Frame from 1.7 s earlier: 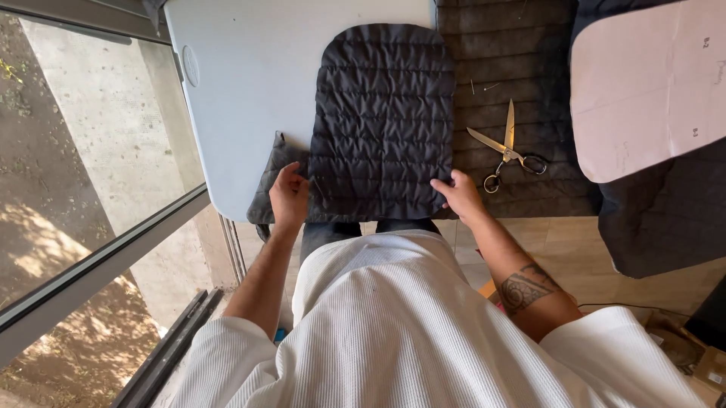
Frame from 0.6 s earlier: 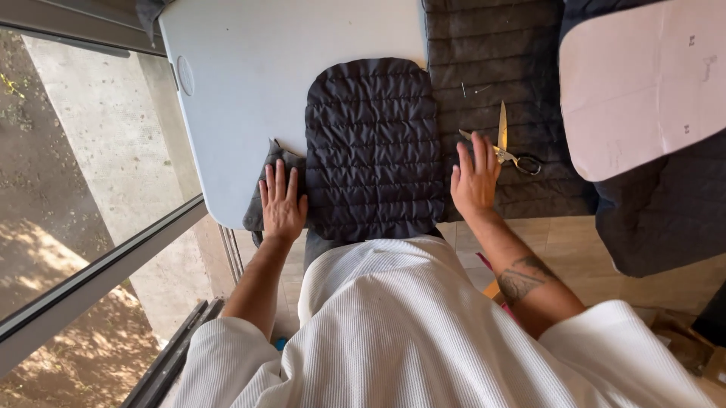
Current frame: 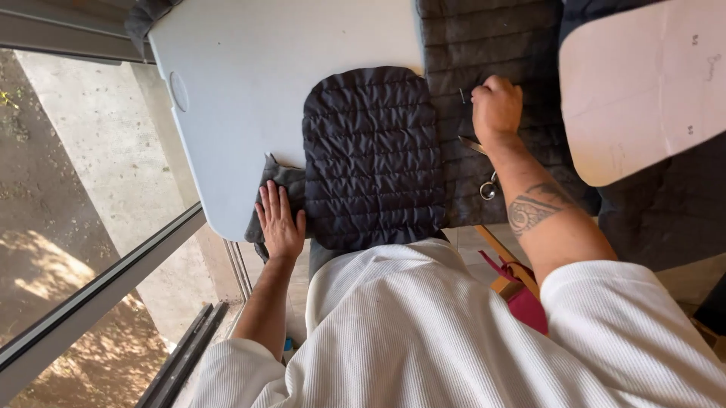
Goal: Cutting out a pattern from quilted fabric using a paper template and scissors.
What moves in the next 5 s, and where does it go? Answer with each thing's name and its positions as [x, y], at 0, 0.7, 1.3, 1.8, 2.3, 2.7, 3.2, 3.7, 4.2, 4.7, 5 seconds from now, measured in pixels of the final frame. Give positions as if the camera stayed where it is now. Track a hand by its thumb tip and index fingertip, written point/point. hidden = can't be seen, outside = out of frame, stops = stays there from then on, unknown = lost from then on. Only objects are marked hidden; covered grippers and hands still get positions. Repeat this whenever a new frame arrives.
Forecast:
sewing pin: [476, 91] [263, 99] stops
sewing pin: [462, 95] [462, 95] [462, 95] [412, 131] [447, 94] [356, 106] [269, 117] stops
sewing pin: hidden hidden hidden hidden hidden hidden hidden hidden [506, 15] [325, 95] [253, 118]
left hand: [301, 210]/[282, 187] [304, 216]/[285, 187] [305, 215]/[285, 186] [305, 190]/[296, 173] [292, 201]/[292, 188] [298, 192]/[293, 176] [304, 207]/[305, 190] [316, 209]/[309, 190] stops
right hand: [476, 98]/[473, 98] [271, 116]/[273, 123] [459, 108]/[472, 100] [413, 134]/[417, 133] [444, 94]/[445, 93] [273, 139]/[277, 146] [478, 85]/[486, 71] [547, 71]/[545, 64] [506, 31]/[505, 25] [330, 96]/[328, 96] [252, 122]/[260, 125]

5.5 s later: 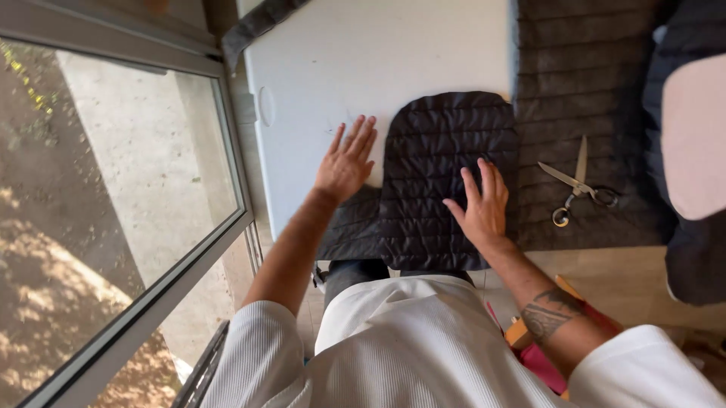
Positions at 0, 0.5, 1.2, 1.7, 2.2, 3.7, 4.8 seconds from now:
sewing pin: hidden hidden [355, 136] [327, 161] hidden hidden hidden
left hand: [373, 162]/[377, 131] [325, 134]/[330, 131] [308, 145]/[312, 139] [304, 149]/[319, 142] [281, 153]/[304, 140] [328, 185]/[328, 193] [337, 200]/[332, 205]
right hand: [446, 199]/[464, 170] [454, 207]/[473, 186] [357, 145]/[362, 148] [326, 161]/[331, 160] [351, 123]/[355, 123] [511, 167]/[537, 157] unknown

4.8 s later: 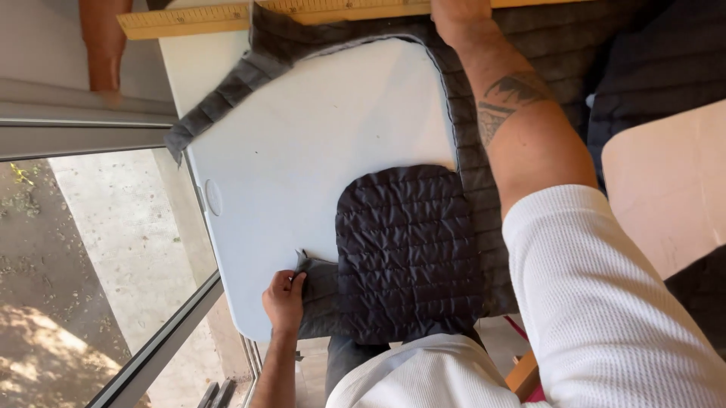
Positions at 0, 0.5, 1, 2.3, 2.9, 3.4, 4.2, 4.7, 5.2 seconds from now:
navy quilted cut-out panel: [407, 253] [407, 253] [407, 253] [407, 253] [407, 253] [407, 253] [446, 237] [415, 282] [413, 277]
large grey quilted fabric: [488, 193] [488, 193] [532, 181] [541, 230] [515, 226] [543, 221] [544, 308] stops
left hand: [300, 275]/[295, 279] [298, 271]/[292, 276] [294, 268]/[286, 269] [298, 263]/[292, 269] [292, 260]/[291, 266] [307, 207]/[303, 213] [283, 311]/[269, 308] [322, 331]/[300, 310] [351, 302]/[343, 300]

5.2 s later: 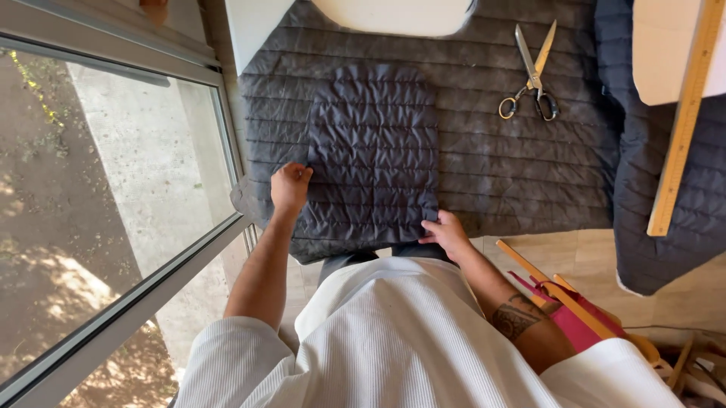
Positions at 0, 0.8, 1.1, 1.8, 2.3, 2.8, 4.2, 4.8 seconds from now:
navy quilted cut-out panel: [372, 153] [359, 124] [368, 120] [363, 121] [369, 122] [313, 165] [335, 165] [349, 170]
large grey quilted fabric: [476, 147] [459, 123] [456, 126] [458, 137] [429, 152] stops
left hand: [310, 169]/[304, 171] [298, 194]/[272, 172] [316, 197]/[298, 167] [308, 191]/[289, 171] [296, 189]/[292, 191] [252, 230]/[247, 235] [218, 44]/[219, 47] [242, 236]/[250, 225]
right hand: [421, 221]/[422, 216] [479, 138]/[516, 113] [485, 130]/[521, 112] [484, 143]/[501, 134] [423, 154]/[426, 156] [370, 189]/[375, 193] [390, 160]/[389, 183] [397, 160]/[400, 168]

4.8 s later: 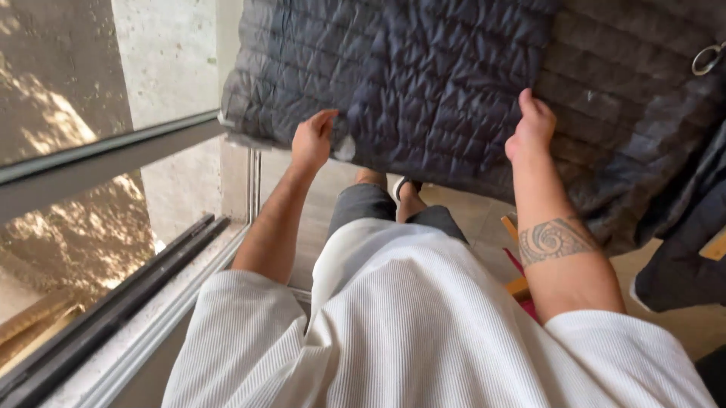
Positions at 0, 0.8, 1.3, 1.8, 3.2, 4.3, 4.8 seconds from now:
navy quilted cut-out panel: [448, 82] [464, 57] [456, 78] [456, 61] [460, 43] [467, 38] [467, 38]
large grey quilted fabric: [561, 96] [485, 150] [557, 109] [548, 111] [571, 86] stops
left hand: [328, 122]/[337, 112] [337, 111]/[343, 115] [347, 163]/[347, 153] [344, 173]/[334, 184] [360, 111]/[358, 120] [351, 108]/[349, 118] [401, 132]/[403, 141]
right hand: [527, 84]/[522, 95] [530, 113]/[534, 114] [518, 132]/[522, 133] [511, 126]/[538, 108] [505, 128]/[511, 126] [657, 88]/[691, 78] [686, 57]/[717, 58]

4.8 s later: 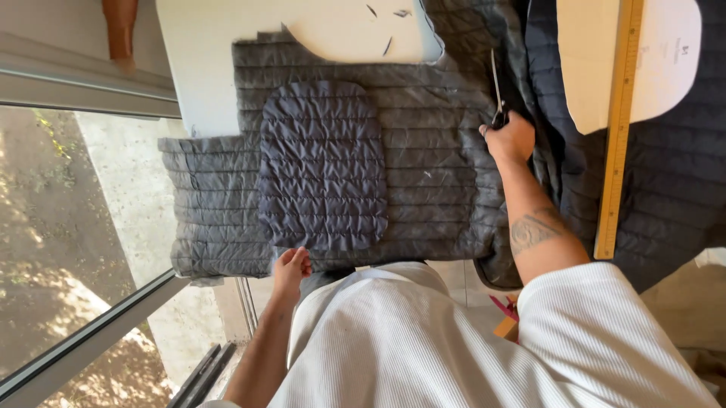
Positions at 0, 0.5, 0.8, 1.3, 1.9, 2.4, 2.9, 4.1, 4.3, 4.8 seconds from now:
metal tailor's scissors: [499, 108] [449, 220] [447, 254] [418, 290] [400, 303] [396, 307] [389, 330] [423, 177] stops
left hand: [303, 248]/[307, 254] [258, 136]/[262, 136] [197, 91]/[216, 96] [219, 9]/[239, 3] [175, 77]/[201, 75] [272, 261]/[263, 230] [263, 262]/[256, 230] [235, 95]/[239, 82] [259, 16]/[253, 25] [269, 15]/[274, 17]
right hand: [481, 128]/[501, 122] [438, 243]/[442, 224] [436, 274]/[437, 263] [402, 310]/[415, 298] [386, 323]/[391, 312] [383, 327]/[394, 307] [373, 343]/[390, 332] [379, 203]/[396, 196] [311, 181]/[325, 175] [279, 170]/[286, 163]

